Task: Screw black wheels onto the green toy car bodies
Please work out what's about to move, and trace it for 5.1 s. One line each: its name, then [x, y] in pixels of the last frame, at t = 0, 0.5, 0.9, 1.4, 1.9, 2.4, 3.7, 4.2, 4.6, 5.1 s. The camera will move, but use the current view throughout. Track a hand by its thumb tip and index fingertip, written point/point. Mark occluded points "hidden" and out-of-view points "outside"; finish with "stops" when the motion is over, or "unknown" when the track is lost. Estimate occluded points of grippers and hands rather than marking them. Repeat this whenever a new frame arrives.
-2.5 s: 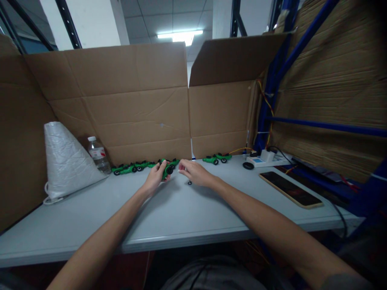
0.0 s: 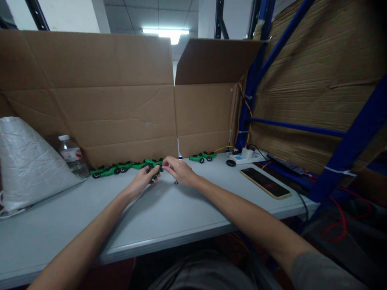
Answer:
right hand: [164, 168]/[165, 168] [168, 174]/[167, 174] [168, 175]/[166, 172] [160, 180]/[160, 172] [161, 182]/[164, 177] [159, 174]/[165, 179] [159, 175]/[161, 172] [158, 165]/[161, 177] [159, 171]/[166, 179] [159, 177]/[168, 179]

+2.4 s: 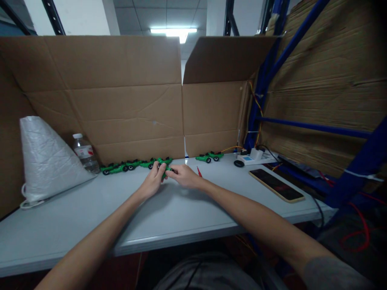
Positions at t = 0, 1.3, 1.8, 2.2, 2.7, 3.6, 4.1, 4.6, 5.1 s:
left hand: [166, 165]/[164, 170] [165, 161]/[166, 173] [162, 164]/[160, 169] [162, 163]/[162, 170] [165, 163]/[164, 178] [163, 165]/[161, 169] [163, 161]/[162, 173] [165, 163]/[168, 179] [164, 164]/[163, 172]
right hand: [165, 173]/[171, 178] [165, 173]/[167, 170] [165, 164]/[167, 175] [165, 169]/[172, 177] [166, 175]/[174, 178] [163, 165]/[167, 172] [164, 167]/[170, 173] [165, 178]/[172, 178] [164, 174]/[169, 177]

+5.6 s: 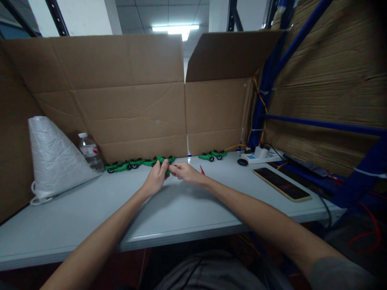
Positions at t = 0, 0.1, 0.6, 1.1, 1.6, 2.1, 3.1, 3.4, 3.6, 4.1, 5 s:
right hand: [168, 168]/[174, 175] [168, 170]/[175, 176] [168, 179]/[172, 175] [168, 173]/[175, 175] [168, 166]/[172, 172] [168, 171]/[174, 175] [168, 164]/[171, 176] [170, 177]/[170, 173] [172, 176]/[170, 174] [168, 172]/[170, 168] [170, 161]/[175, 172]

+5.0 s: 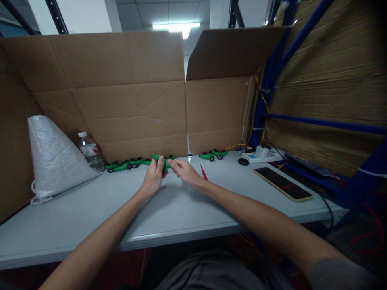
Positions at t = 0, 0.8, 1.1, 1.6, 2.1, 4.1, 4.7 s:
green toy car body: [161, 162] [167, 167] [165, 164] [167, 172] [167, 163] stops
left hand: [163, 157]/[164, 165] [166, 157]/[167, 171] [168, 160]/[165, 168] [168, 161]/[170, 178] [172, 162]/[168, 167] [168, 161]/[166, 170] [166, 160]/[166, 169]
right hand: [170, 161]/[175, 171] [170, 169]/[178, 172] [170, 172]/[176, 172] [169, 178]/[173, 174] [170, 159]/[172, 172] [169, 175]/[172, 171] [168, 166]/[174, 177]

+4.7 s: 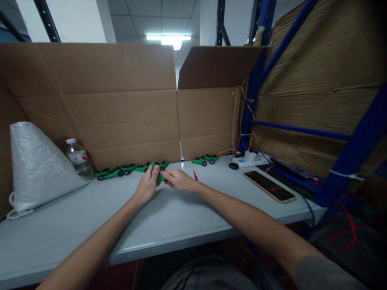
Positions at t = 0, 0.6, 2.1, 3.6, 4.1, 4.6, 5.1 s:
right hand: [161, 173]/[167, 184] [161, 182]/[163, 175] [159, 170]/[162, 181] [161, 180]/[168, 180] [161, 170]/[166, 175] [161, 167]/[166, 178] [161, 166]/[166, 174]

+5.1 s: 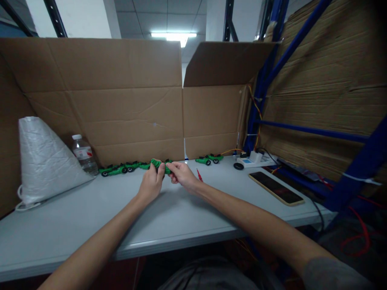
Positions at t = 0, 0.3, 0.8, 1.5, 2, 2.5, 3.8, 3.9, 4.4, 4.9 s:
green toy car body: [161, 167] [163, 171] [162, 169] [167, 174] [165, 169] [166, 170] [163, 167] [162, 165] [163, 172] [161, 169]
left hand: [163, 165]/[163, 170] [161, 161]/[165, 176] [163, 165]/[166, 171] [168, 165]/[171, 180] [172, 171]/[167, 174] [171, 164]/[169, 178] [166, 167]/[163, 166] [165, 164]/[163, 168] [165, 161]/[167, 174] [165, 165]/[164, 172]
right hand: [165, 163]/[170, 172] [166, 168]/[170, 172] [168, 165]/[169, 168] stops

